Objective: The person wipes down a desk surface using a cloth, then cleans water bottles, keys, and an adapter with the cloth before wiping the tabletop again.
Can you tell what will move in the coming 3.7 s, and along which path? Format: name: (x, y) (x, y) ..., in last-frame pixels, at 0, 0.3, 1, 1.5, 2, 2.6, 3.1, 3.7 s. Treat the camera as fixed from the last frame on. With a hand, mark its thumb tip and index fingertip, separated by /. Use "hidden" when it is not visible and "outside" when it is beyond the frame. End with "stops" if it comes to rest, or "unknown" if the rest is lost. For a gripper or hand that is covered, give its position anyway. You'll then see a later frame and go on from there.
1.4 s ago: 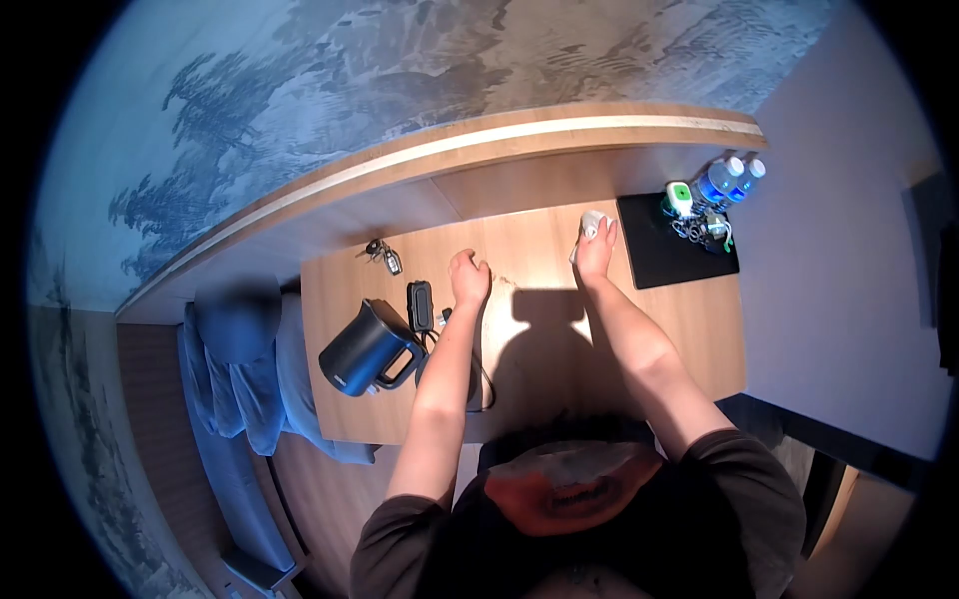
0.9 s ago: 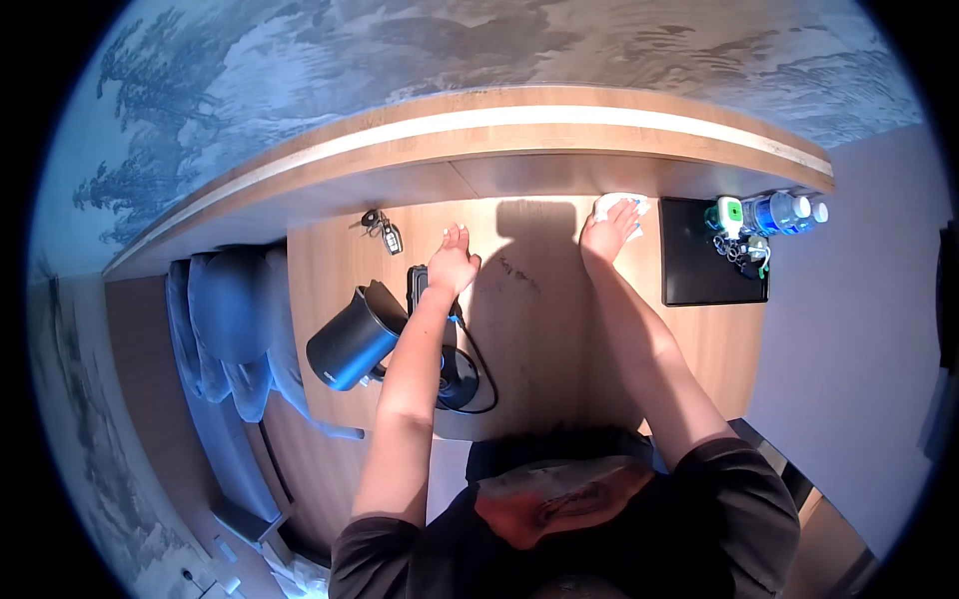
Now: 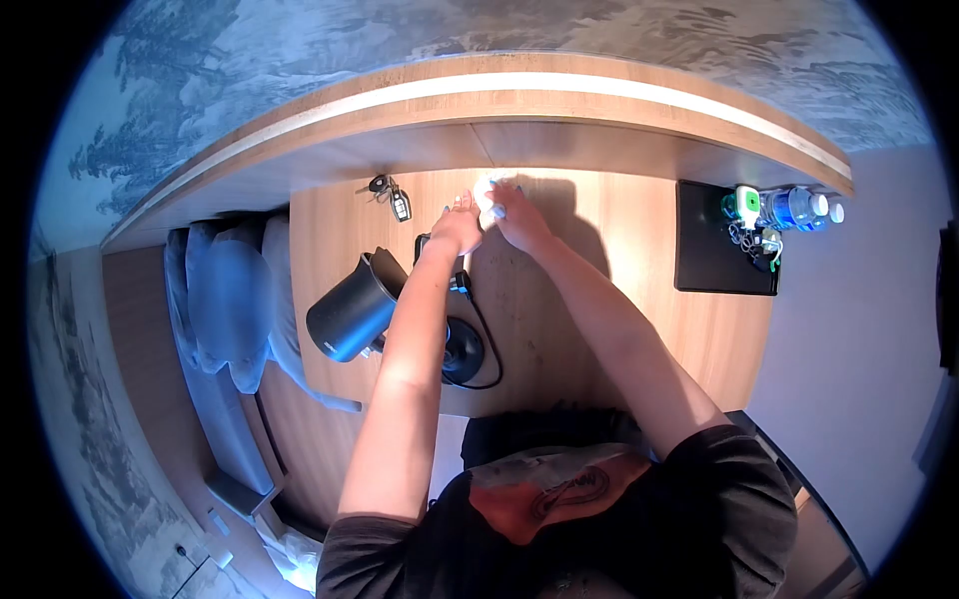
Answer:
white cloth: (489, 201) (556, 203) (628, 234) (521, 221) (586, 255) (657, 311) (586, 298) (535, 302)
left hand: (472, 230)/(473, 197) (474, 228)/(475, 194) (477, 229)/(476, 193) (475, 236)/(477, 196) (499, 234)/(492, 237) (521, 316)/(513, 317) (503, 355)/(507, 338) (488, 356)/(491, 340)
right hand: (496, 213)/(487, 194) (563, 207)/(560, 181) (599, 259)/(624, 228) (504, 255)/(510, 216) (611, 247)/(593, 236) (637, 333)/(660, 308) (559, 322)/(588, 294) (558, 298)/(543, 275)

